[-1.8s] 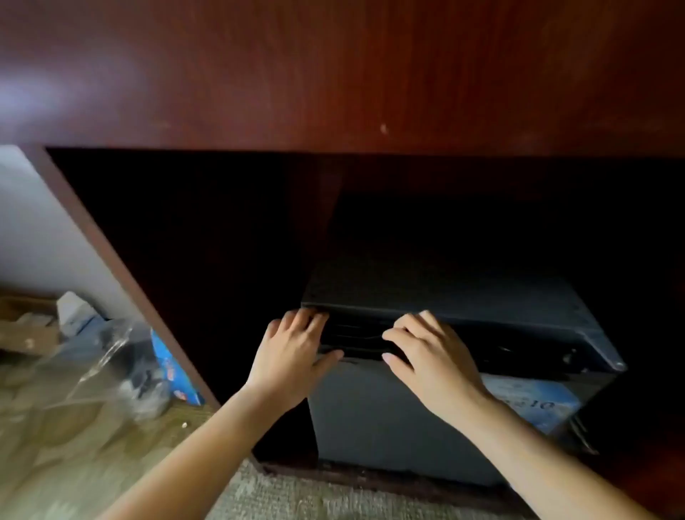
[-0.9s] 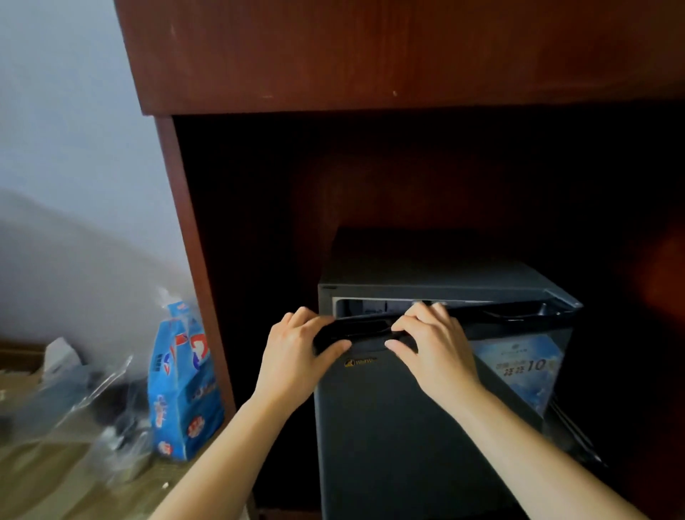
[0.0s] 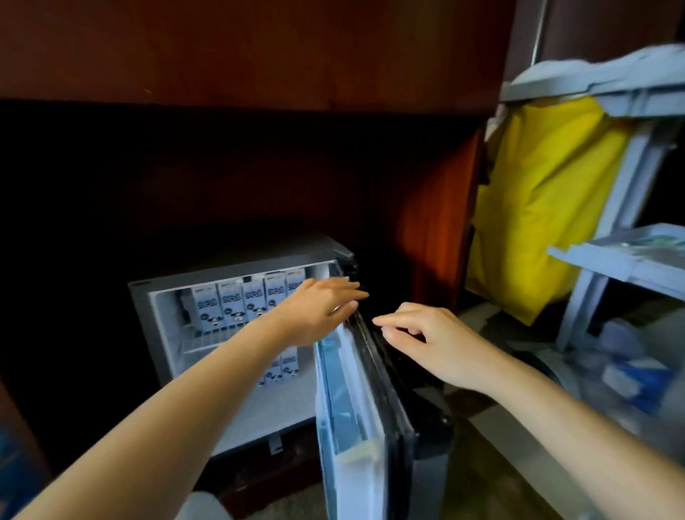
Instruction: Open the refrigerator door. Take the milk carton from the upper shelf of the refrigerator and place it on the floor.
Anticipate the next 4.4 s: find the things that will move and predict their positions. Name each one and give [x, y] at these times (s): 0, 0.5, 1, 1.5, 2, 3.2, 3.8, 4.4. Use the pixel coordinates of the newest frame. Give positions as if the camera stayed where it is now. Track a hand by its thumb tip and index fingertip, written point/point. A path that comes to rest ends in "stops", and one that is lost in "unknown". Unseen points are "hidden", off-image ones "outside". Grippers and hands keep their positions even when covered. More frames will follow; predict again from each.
black mini fridge door: [377, 413] [423, 398] [430, 375] [429, 355] [420, 337] stops
left hand: [357, 301]/[370, 288] [429, 292]/[427, 273] [439, 278]/[436, 260] [434, 271]/[427, 253] [333, 298]/[327, 294] [218, 310]/[203, 277] [212, 308]/[198, 282] [219, 313]/[210, 294]
right hand: [379, 325]/[364, 316] [457, 302]/[474, 314] [470, 279]/[480, 270] [462, 267]/[468, 252] [361, 289]/[362, 278] [225, 310]/[223, 277] [225, 318]/[229, 292] [230, 336]/[236, 309]

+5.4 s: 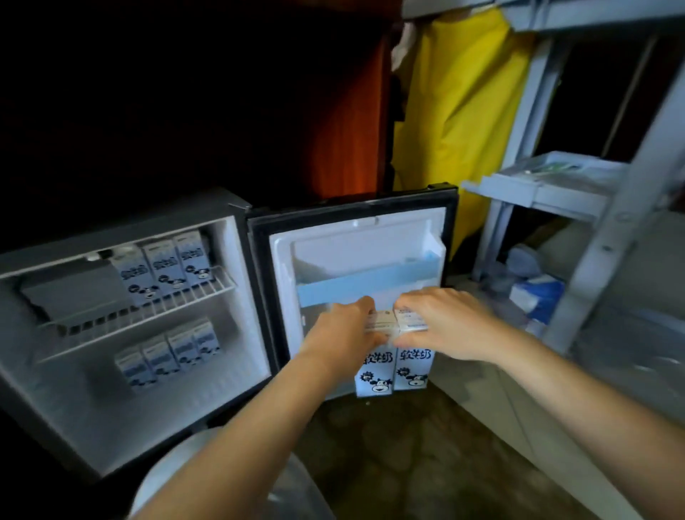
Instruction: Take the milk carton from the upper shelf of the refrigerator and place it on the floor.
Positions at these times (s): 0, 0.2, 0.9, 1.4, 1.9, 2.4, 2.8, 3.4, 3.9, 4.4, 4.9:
small blue-white milk carton: [376, 359] [413, 393] [433, 454] [426, 460] [420, 458] stops
small blue-white milk carton: [413, 354] [446, 392] [449, 458] [444, 465] [448, 461] stops
left hand: [383, 332]/[372, 317] [421, 370]/[411, 354] [427, 452]/[424, 431] [421, 453]/[417, 435] [414, 415]/[405, 418] [326, 335]/[310, 340] [191, 316]/[186, 326] [134, 300]/[111, 275] [139, 282]/[112, 258] [127, 278]/[113, 267] [135, 286]/[121, 268]
right hand: [383, 336]/[395, 315] [423, 376]/[434, 360] [436, 449]/[442, 434] [436, 456]/[438, 441] [431, 414]/[435, 412] [343, 343]/[340, 325] [208, 322]/[214, 308] [159, 285]/[153, 253] [164, 291]/[160, 252] [162, 284]/[162, 256] [165, 294]/[165, 269]

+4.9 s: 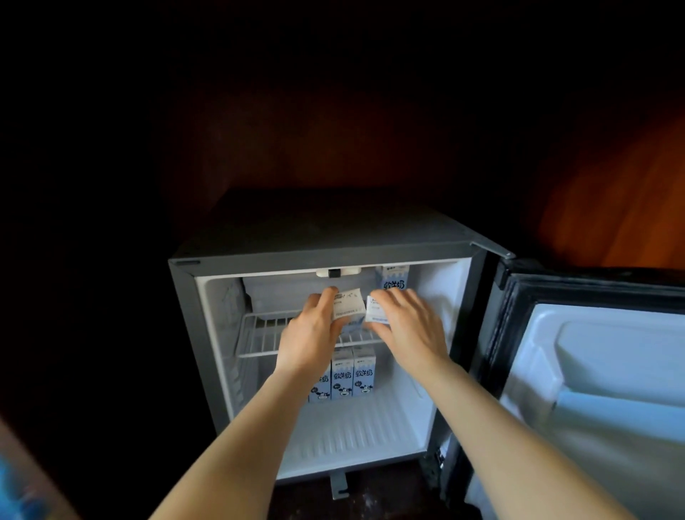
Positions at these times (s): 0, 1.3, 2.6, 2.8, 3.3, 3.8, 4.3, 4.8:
small blue-white milk carton: [347, 306] outside outside outside outside outside stops
small blue-white milk carton: [379, 311] outside outside outside outside outside stops
left hand: [343, 312]/[334, 287] outside outside outside outside outside [629, 509]/[579, 485] [397, 345]/[393, 339]
right hand: [365, 329]/[371, 300] outside outside outside outside outside outside/[646, 506] [436, 343]/[430, 335]

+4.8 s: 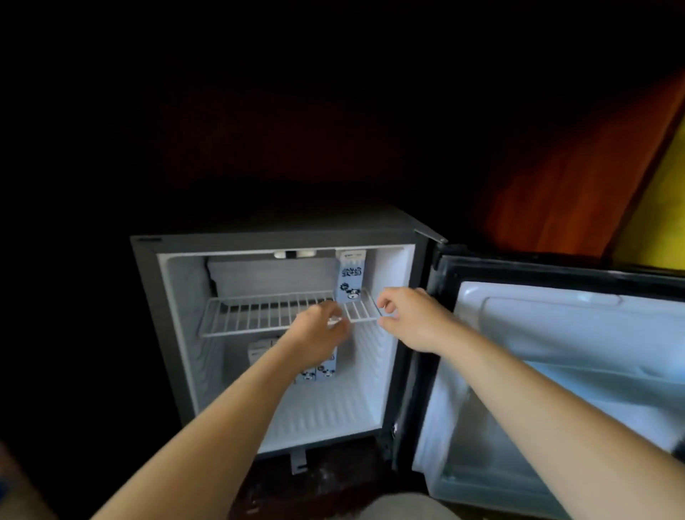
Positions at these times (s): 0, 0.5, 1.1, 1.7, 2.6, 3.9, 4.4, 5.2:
small blue-white milk carton: [350, 276] [347, 277] [352, 280] [368, 305] outside outside outside outside
left hand: [346, 320]/[344, 316] [337, 296]/[324, 270] [349, 291]/[345, 282] [361, 313]/[359, 287] outside outside outside [516, 487]/[493, 477]
right hand: [379, 317]/[376, 311] [353, 278]/[351, 245] [350, 272]/[347, 248] [366, 293]/[380, 271] outside outside outside [528, 452]/[512, 430]

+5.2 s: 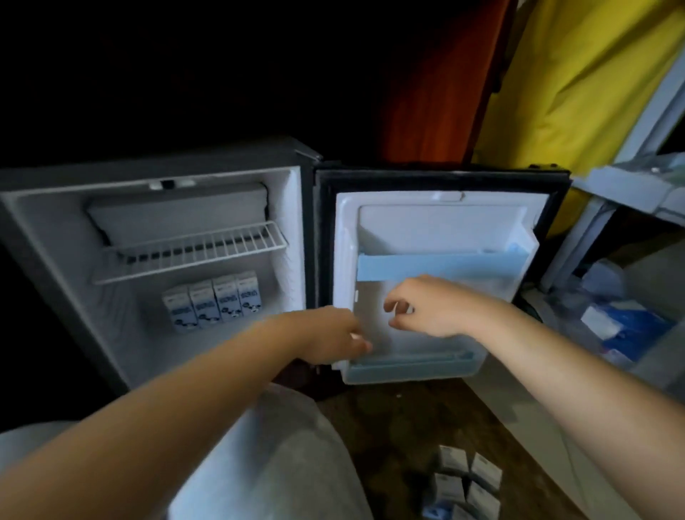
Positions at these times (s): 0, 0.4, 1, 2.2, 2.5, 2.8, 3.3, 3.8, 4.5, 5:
small blue-white milk carton: [180, 308] [180, 308] [180, 308] [181, 329] [181, 334] [173, 357] [178, 336] [261, 263] [474, 363] [544, 484]
small blue-white milk carton: [204, 302] [204, 302] [204, 302] [205, 309] [212, 331] [218, 350] [219, 337] [309, 248] [523, 379] [592, 507]
left hand: [373, 343]/[364, 344] [227, 299]/[218, 316] [173, 324]/[171, 318] unknown
right hand: [386, 319]/[380, 308] [254, 286]/[255, 281] [211, 313]/[213, 308] [198, 307]/[193, 288] [205, 320]/[199, 308] [202, 335]/[208, 315] [199, 323]/[213, 300] [290, 240]/[290, 210] [502, 352]/[494, 316] [568, 469]/[564, 451]

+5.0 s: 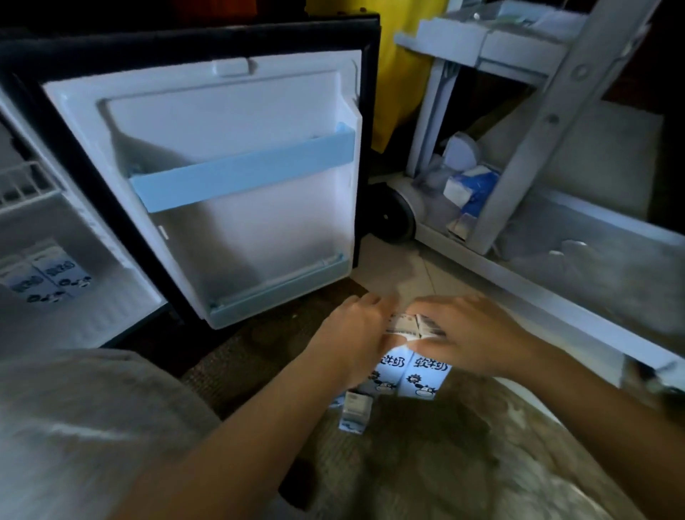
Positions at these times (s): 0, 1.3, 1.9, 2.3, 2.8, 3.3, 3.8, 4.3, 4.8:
small blue-white milk carton: [389, 359] [416, 381] [410, 386] [410, 386] hidden hidden hidden hidden hidden
small blue-white milk carton: [427, 362] [437, 388] [437, 397] [437, 397] hidden hidden hidden hidden hidden
small blue-white milk carton: [29, 281] [29, 281] [29, 281] [29, 281] [29, 281] [29, 281] [29, 281] [37, 281] [43, 283]
left hand: [403, 329]/[404, 302] [404, 404]/[411, 373] [398, 365]/[387, 366] [286, 301]/[278, 294] outside outside outside [15, 282]/[2, 260] [15, 276]/[5, 267]
right hand: [407, 338]/[406, 322] [419, 376]/[431, 388] [413, 359]/[421, 354] [312, 297]/[324, 294] [35, 259]/[64, 242] outside [25, 283]/[36, 276] [54, 270]/[33, 246] [51, 276]/[42, 258]

